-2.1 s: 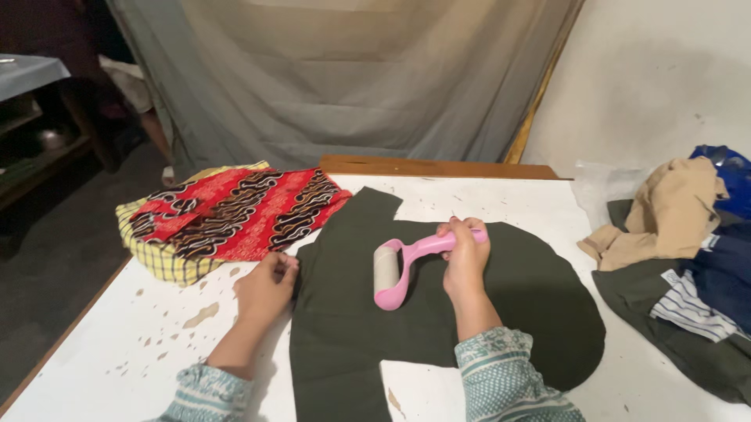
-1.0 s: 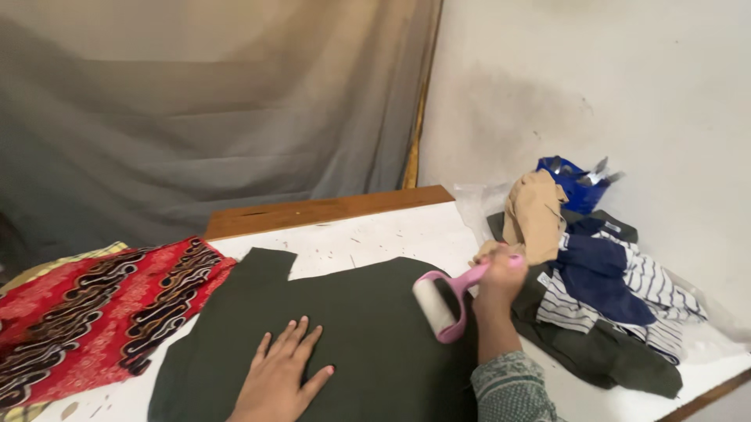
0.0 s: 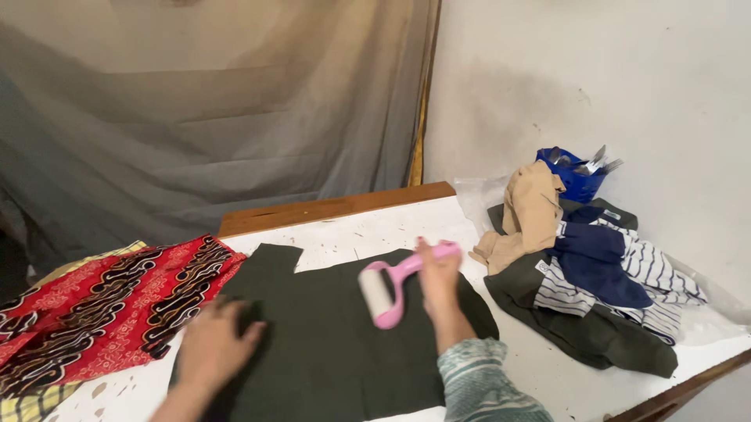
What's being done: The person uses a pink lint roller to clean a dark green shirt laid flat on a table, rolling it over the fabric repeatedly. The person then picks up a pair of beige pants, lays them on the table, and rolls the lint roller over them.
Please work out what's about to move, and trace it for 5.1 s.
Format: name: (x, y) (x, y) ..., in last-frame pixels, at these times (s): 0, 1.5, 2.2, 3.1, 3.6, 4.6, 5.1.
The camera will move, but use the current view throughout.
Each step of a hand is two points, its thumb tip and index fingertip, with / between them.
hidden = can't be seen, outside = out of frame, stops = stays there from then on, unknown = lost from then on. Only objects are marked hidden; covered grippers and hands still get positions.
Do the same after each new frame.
pink lint roller: (398, 277) (332, 255) (223, 299) (260, 277) (288, 273) (296, 274) (325, 263)
left hand: (259, 326)/(244, 303) (183, 327)/(180, 322) (176, 333)/(174, 326) (177, 330)/(181, 326) (179, 330)/(182, 327) (190, 329)/(182, 324) (187, 333)/(186, 326)
right hand: (421, 244)/(439, 241) (366, 223)/(357, 228) (255, 269)/(269, 261) (291, 258)/(308, 252) (317, 250)/(335, 248) (330, 248)/(327, 251) (359, 239)/(366, 240)

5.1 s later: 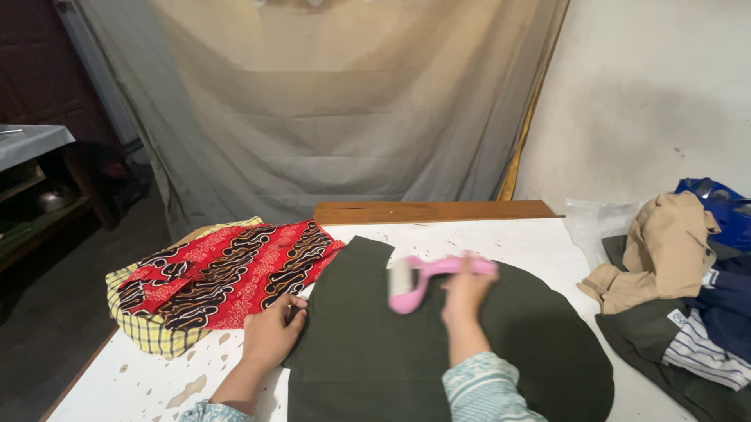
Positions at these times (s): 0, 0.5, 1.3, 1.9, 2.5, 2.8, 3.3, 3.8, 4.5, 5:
pink lint roller: (427, 272) (473, 268) (553, 285) (561, 287) (551, 285) (516, 277) (469, 306) (491, 302) (441, 298) (530, 293)
left hand: (303, 314)/(301, 308) (306, 315)/(305, 309) (302, 312)/(302, 307) (303, 317)/(304, 308) (302, 315)/(304, 307) (304, 310)/(303, 303) (298, 316)/(298, 309) (314, 325)/(304, 310) (307, 319)/(304, 308) (307, 321)/(305, 313)
right hand: (466, 254)/(472, 256) (509, 254)/(521, 249) (591, 270)/(584, 270) (606, 274)/(605, 273) (597, 270)/(597, 271) (561, 268)/(565, 268) (513, 272)/(516, 265) (536, 274)/(530, 272) (481, 276)/(490, 267) (569, 272)/(578, 271)

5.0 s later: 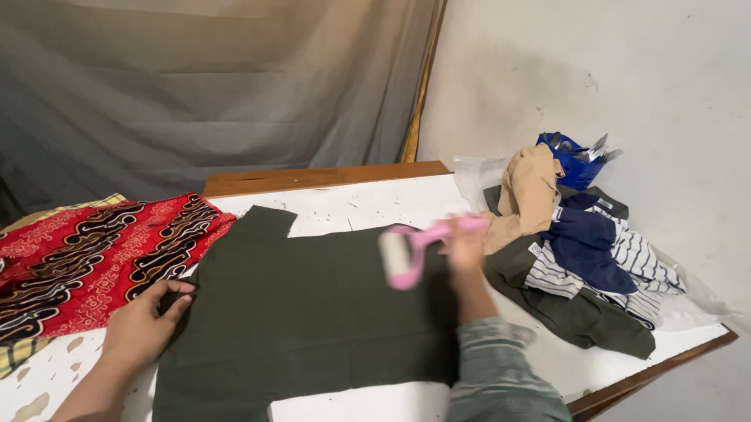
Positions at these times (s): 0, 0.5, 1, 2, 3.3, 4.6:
pink lint roller: (421, 244) (453, 248) (439, 248) (376, 250) (327, 291) (394, 283)
left hand: (187, 301)/(185, 292) (188, 299)/(186, 290) (192, 301)/(175, 275) (194, 298)/(185, 283) (182, 298)/(174, 281) (188, 293)/(182, 279)
right hand: (452, 221)/(460, 219) (485, 228)/(485, 228) (470, 226)/(463, 228) (408, 224)/(409, 225) (359, 264)/(377, 251) (423, 254)/(431, 251)

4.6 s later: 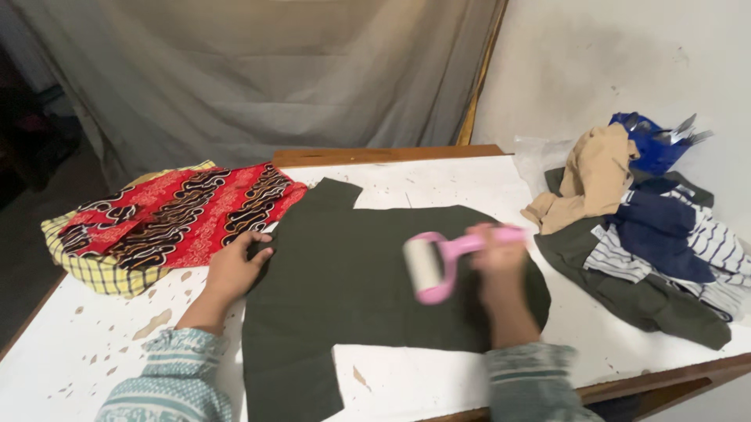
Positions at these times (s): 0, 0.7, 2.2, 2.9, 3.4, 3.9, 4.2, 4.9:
pink lint roller: (451, 253) (485, 278) (548, 283) (350, 280) (352, 271) (376, 248) (495, 224) (548, 152)
dark green shirt: (384, 279) (384, 279) (384, 279) (384, 279) (384, 279) (384, 279) (382, 283) (389, 146)
left hand: (270, 252)/(265, 239) (277, 259)/(265, 243) (272, 258)/(269, 248) (273, 258)/(269, 246) (272, 258)/(268, 248) (271, 258)/(266, 245) (275, 242)/(264, 225) (256, 106)/(254, 100)
right hand: (480, 227)/(488, 226) (516, 246)/(541, 240) (577, 255)/(593, 250) (372, 256)/(390, 242) (370, 236)/(386, 220) (392, 212)/(402, 206) (451, 187)/(456, 195) (507, 104)/(523, 99)

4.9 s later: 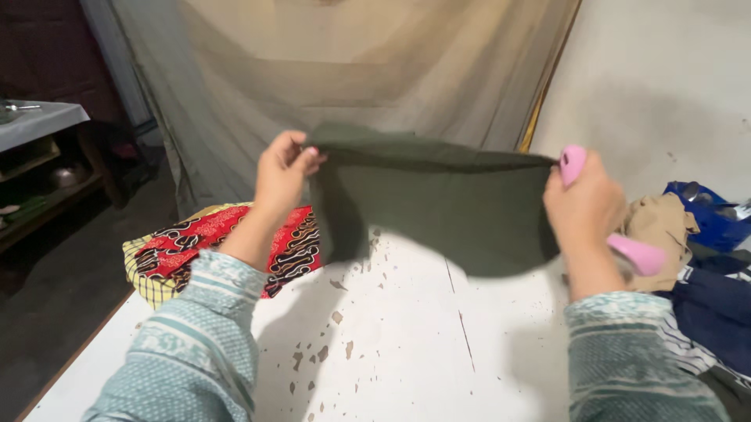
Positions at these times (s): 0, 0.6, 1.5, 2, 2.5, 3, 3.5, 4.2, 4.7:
pink lint roller: (601, 223) (521, 264) (387, 310) (405, 305) (382, 285) (428, 293) (436, 299) (408, 304) (435, 298)
dark green shirt: (432, 202) (428, 300) (423, 306) stops
left hand: (312, 155)/(311, 149) (329, 307)/(321, 300) (299, 290)/(297, 282) (310, 309)/(312, 296) (305, 322)/(329, 309) (308, 321)/(316, 310) stops
right hand: (556, 169)/(574, 166) (494, 224)/(502, 236) (428, 270)/(423, 277) (444, 266)/(440, 276) (438, 263)/(428, 269) (473, 260)/(467, 268) (483, 256)/(474, 269) (445, 268)/(446, 273) (472, 264)/(476, 267)

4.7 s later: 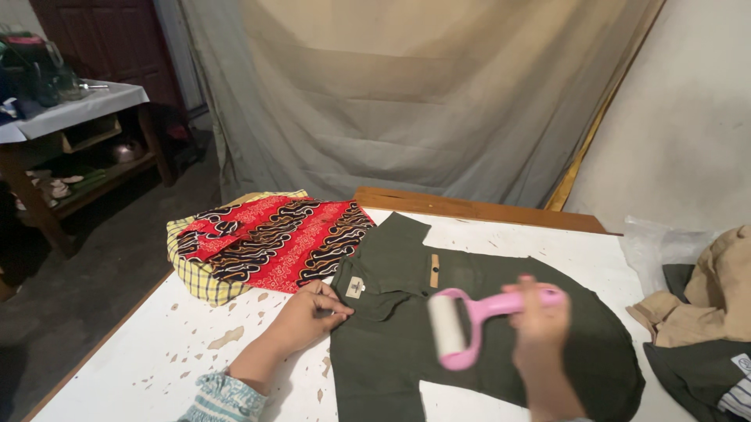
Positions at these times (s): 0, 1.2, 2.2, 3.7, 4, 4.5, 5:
pink lint roller: (480, 313) (468, 313) (509, 313) (456, 311) (501, 311) (444, 314) (453, 313)
left hand: (344, 321)/(350, 313) (352, 294)/(346, 257) (354, 294)/(353, 258) stops
right hand: (527, 281)/(530, 284) (513, 282)/(514, 289) (559, 286)/(566, 290) (501, 281)/(498, 284) (550, 284)/(556, 281) (490, 284)/(491, 281) (497, 284)/(494, 286)

